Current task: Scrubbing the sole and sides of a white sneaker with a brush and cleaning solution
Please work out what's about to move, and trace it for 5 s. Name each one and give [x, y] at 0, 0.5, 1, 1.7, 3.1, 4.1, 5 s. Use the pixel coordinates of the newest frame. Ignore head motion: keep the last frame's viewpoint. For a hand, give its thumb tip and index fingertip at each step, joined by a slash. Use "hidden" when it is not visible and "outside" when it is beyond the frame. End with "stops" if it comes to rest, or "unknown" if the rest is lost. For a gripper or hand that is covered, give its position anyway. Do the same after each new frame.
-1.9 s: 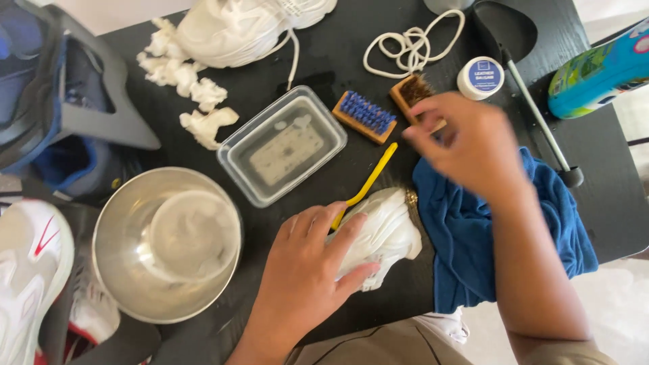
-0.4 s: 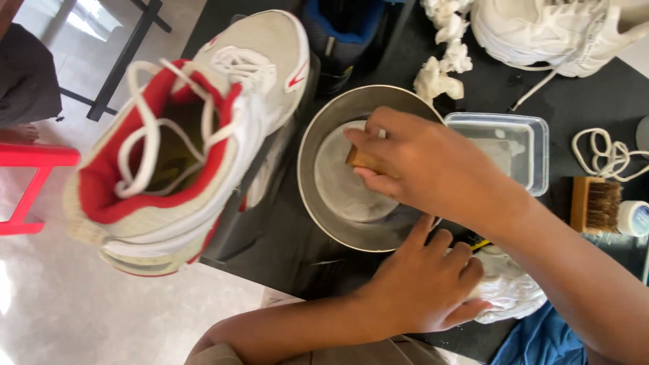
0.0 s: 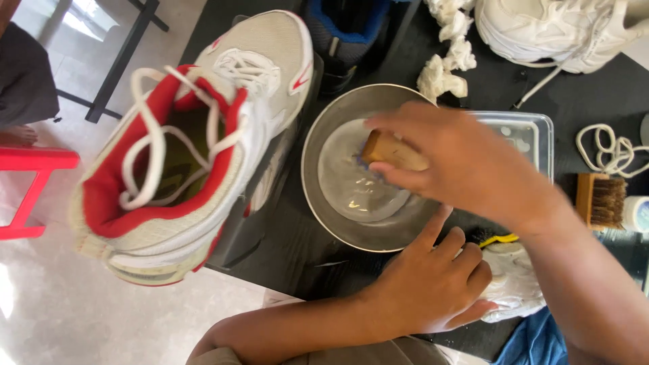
wooden brush with blue bristles: [391, 154] [549, 157] [529, 154] [555, 148] outside [556, 304] [555, 300]
white sneaker with black lettering, no laces: [497, 284] [505, 278] [524, 275] [530, 278] [531, 292] [551, 275] [537, 268]
left hand: [492, 304]/[472, 268] [506, 307]/[503, 247] [522, 310]/[508, 255] [520, 309]/[511, 261] [499, 303]/[511, 275] [491, 289]/[508, 271] [482, 284]/[498, 265]
right hand: [378, 170]/[369, 128] [524, 159]/[544, 120] [511, 165]/[509, 130] [542, 145]/[547, 99] outside/[636, 240] [534, 299]/[532, 286] [531, 280]/[534, 273]

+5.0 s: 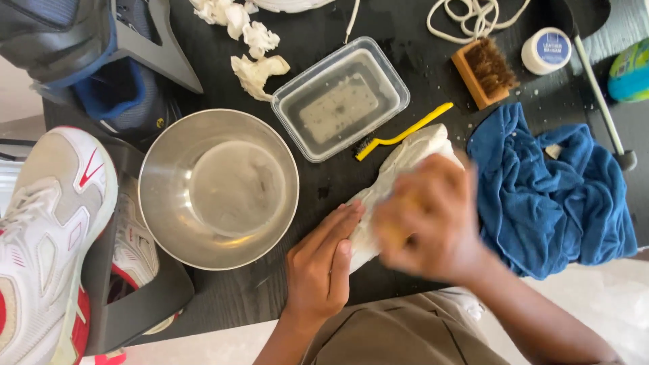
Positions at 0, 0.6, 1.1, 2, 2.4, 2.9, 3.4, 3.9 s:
wooden brush with blue bristles: [406, 221] [437, 195] [405, 223] [411, 212] [453, 171] [445, 184] [439, 194] [432, 183]
left hand: [340, 243]/[361, 213] [340, 240]/[358, 211] [338, 240]/[360, 211] [395, 258]/[354, 213] [381, 246]/[357, 217] stops
right hand: [387, 211]/[391, 202] [422, 187]/[424, 182] [389, 232]/[391, 226] [399, 213]/[397, 204] [430, 166]/[434, 161] [426, 177]/[426, 180] [422, 197]/[414, 198] [410, 170]/[413, 176]

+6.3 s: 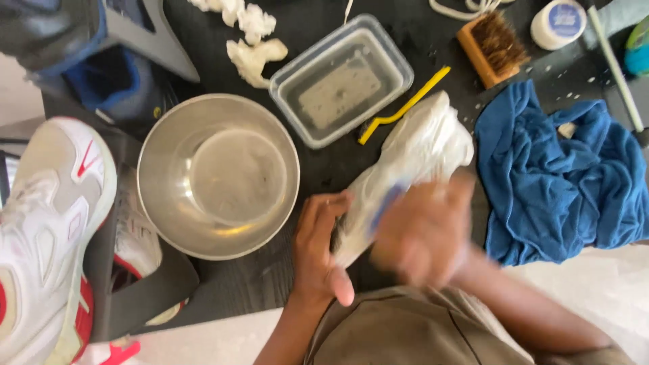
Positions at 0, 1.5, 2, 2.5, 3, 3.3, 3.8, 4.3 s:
wooden brush with blue bristles: [399, 215] [417, 190] [392, 234] [520, 164] [460, 210] [458, 226] [521, 239] [421, 189]
white sneaker with black lettering, no laces: [402, 174] [400, 174] [403, 176] [416, 174] [420, 174] [422, 179] [458, 223] [394, 225]
left hand: [342, 303]/[352, 206] [366, 245]/[355, 205] [375, 243]/[355, 207] [383, 210]/[363, 191] [388, 220]/[374, 190] [388, 235]/[379, 203] [383, 256]/[364, 214] [373, 267]/[346, 218]
right hand: [389, 231]/[398, 245] [401, 227]/[404, 211] [377, 268]/[378, 242] [517, 164]/[532, 141] [451, 195]/[440, 171] [442, 220]/[431, 200] [533, 294]/[499, 255] [436, 223]/[404, 205]

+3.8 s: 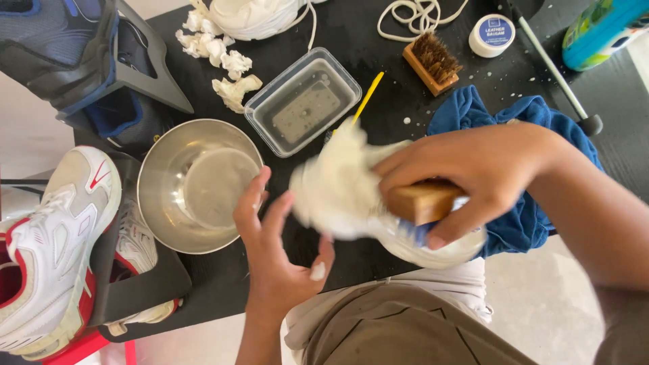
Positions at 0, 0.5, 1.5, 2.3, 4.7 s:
wooden brush with blue bristles: [421, 206] [342, 174] [423, 158] [397, 175] [365, 239]
white sneaker with black lettering, no laces: [370, 198] [341, 215] [345, 185] [336, 187] [345, 198]
left hand: [325, 237]/[294, 196] [329, 254]/[296, 210] [343, 205]/[316, 195] [332, 218]/[337, 201] [328, 250]/[317, 245]
right hand: [429, 249]/[410, 223] [353, 200]/[332, 189] [416, 176]/[424, 150] [385, 178]/[395, 179] [362, 280]/[370, 280]

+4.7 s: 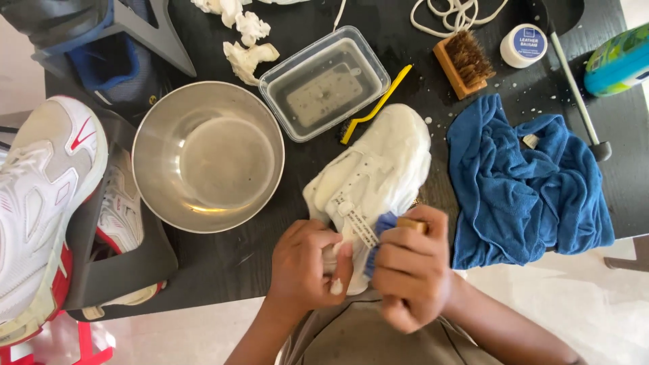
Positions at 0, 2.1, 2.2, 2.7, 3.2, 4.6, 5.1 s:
wooden brush with blue bristles: [396, 240] [395, 197] [369, 252] [385, 230] [395, 189] [388, 131] [372, 200]
white sneaker with black lettering, no laces: [370, 193] [347, 197] [349, 194] [349, 193] [350, 194] [346, 201] [343, 196]
left hand: [347, 245]/[335, 239] [336, 268]/[305, 255] [337, 267]/[304, 256] [335, 266]/[305, 258] [336, 266]/[305, 255] [337, 263]/[306, 258] [334, 261]/[301, 259]
right hand: [393, 285]/[393, 283] [376, 244]/[381, 198] [375, 302]/[368, 255] [378, 244]/[387, 213] [370, 223]/[386, 181] [355, 165]/[367, 146] [357, 205]/[359, 194]

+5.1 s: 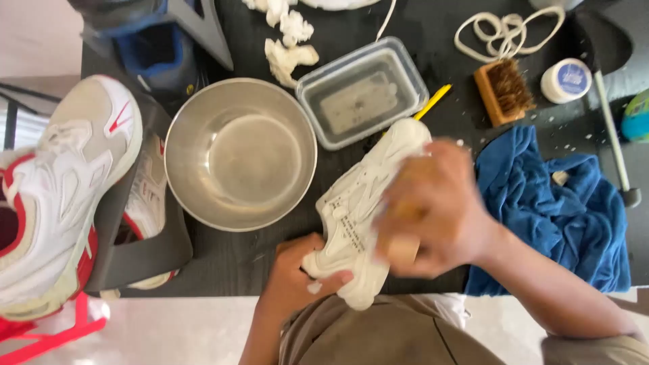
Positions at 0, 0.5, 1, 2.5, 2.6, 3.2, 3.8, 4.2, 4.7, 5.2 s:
wooden brush with blue bristles: [405, 225] [418, 203] [409, 216] [379, 263] [379, 267] [379, 266] [426, 200] [460, 166] [508, 133] [525, 124]
white sneaker with black lettering, no laces: [365, 211] [364, 213] [366, 218] [375, 208] [374, 210] [372, 212] [373, 213] [378, 209] [413, 225] [459, 287]
left hand: [350, 275]/[316, 268] [350, 278]/[318, 269] [350, 276]/[315, 269] [347, 272]/[314, 266] [346, 272]/[315, 266] [346, 272]/[310, 269] [348, 276]/[315, 270] [356, 291]/[334, 252] [368, 287]/[372, 294] [478, 347]/outside
right hand: [389, 228]/[391, 216] [394, 240]/[399, 217] [398, 241]/[399, 233] [380, 257]/[397, 259] [370, 271]/[391, 267] [379, 262]/[403, 268] [436, 181]/[430, 193] [486, 130]/[464, 155] [580, 93]/[489, 121] [601, 101]/[511, 109]

